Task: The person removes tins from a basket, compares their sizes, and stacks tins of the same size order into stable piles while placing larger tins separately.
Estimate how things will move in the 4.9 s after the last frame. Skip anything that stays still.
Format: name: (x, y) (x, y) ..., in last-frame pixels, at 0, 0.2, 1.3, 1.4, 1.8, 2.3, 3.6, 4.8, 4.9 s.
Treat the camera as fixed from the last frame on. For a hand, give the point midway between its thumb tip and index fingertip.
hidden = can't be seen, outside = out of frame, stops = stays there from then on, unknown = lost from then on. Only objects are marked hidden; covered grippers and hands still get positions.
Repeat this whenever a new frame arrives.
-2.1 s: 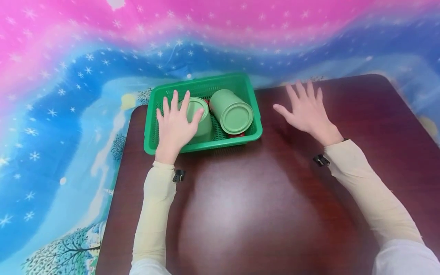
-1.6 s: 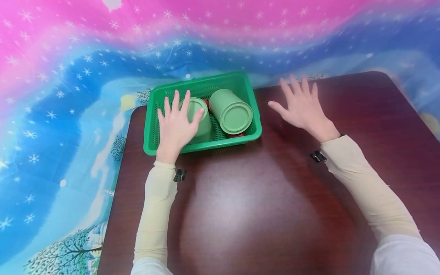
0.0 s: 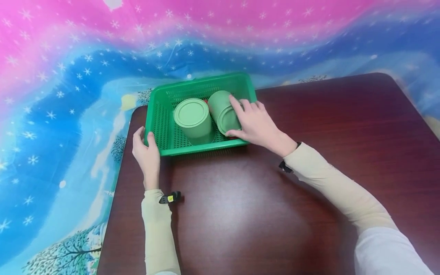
large green cylindrical tin: (225, 113) (222, 115) (204, 124) (201, 120) (218, 90) (285, 76) (309, 93) stops
right hand: (230, 116) (229, 115) (207, 124) (205, 116) (227, 77) (306, 59) (326, 85) (262, 72) (254, 71)

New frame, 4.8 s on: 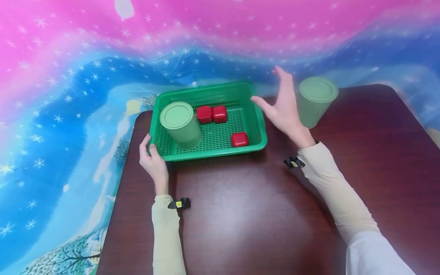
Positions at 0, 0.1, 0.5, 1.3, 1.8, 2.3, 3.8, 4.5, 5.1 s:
large green cylindrical tin: (181, 125) (181, 125) (181, 125) (181, 125) (181, 125) (181, 125) (179, 114) (191, 122) (196, 123)
right hand: (267, 81) (259, 80) (231, 80) (205, 85) (198, 79) (200, 67) (185, 119) (190, 127) (205, 126)

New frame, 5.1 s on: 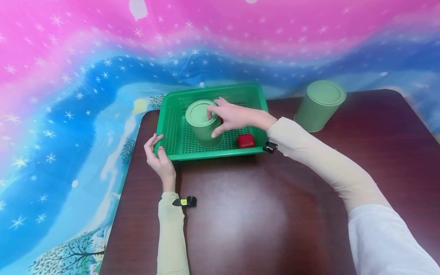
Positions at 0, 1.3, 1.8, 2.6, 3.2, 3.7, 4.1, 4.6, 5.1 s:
large green cylindrical tin: (320, 105) (320, 105) (320, 105) (320, 105) (320, 105) (320, 105) (366, 97) (380, 100) (374, 91)
large green cylindrical tin: (205, 123) (289, 105) (323, 100) (313, 112) (316, 112) (314, 110) (316, 110) (327, 105) (325, 98)
right hand: (213, 127) (304, 75) (342, 78) (333, 92) (325, 98) (322, 101) (332, 97) (346, 96) (340, 79)

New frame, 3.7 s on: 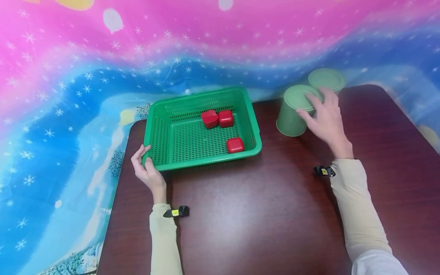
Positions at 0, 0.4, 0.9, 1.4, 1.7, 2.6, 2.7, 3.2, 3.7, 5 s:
large green cylindrical tin: (326, 84) (342, 97) (358, 98) (353, 88) (346, 92) stops
large green cylindrical tin: (297, 110) (299, 110) (310, 104) (306, 98) (311, 96) stops
small red square tin: (235, 145) (235, 145) (235, 145) (235, 145) (235, 145) (235, 145) (234, 145) (231, 145) (218, 144) (247, 104)
right hand: (306, 101) (315, 97) (328, 94) (321, 78) (282, 87) (231, 135) (233, 142) (233, 145) (221, 146) (249, 95)

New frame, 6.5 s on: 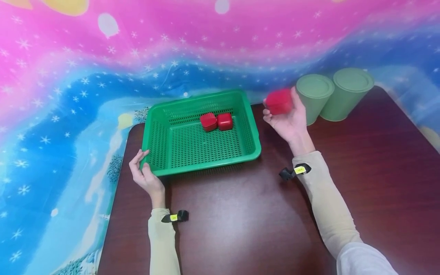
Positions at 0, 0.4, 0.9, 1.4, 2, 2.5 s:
small red square tin: (279, 102) (276, 107) (276, 124) (277, 126) (277, 130) (277, 130)
right hand: (285, 89) (279, 100) (278, 119) (279, 123) (276, 107) (229, 104)

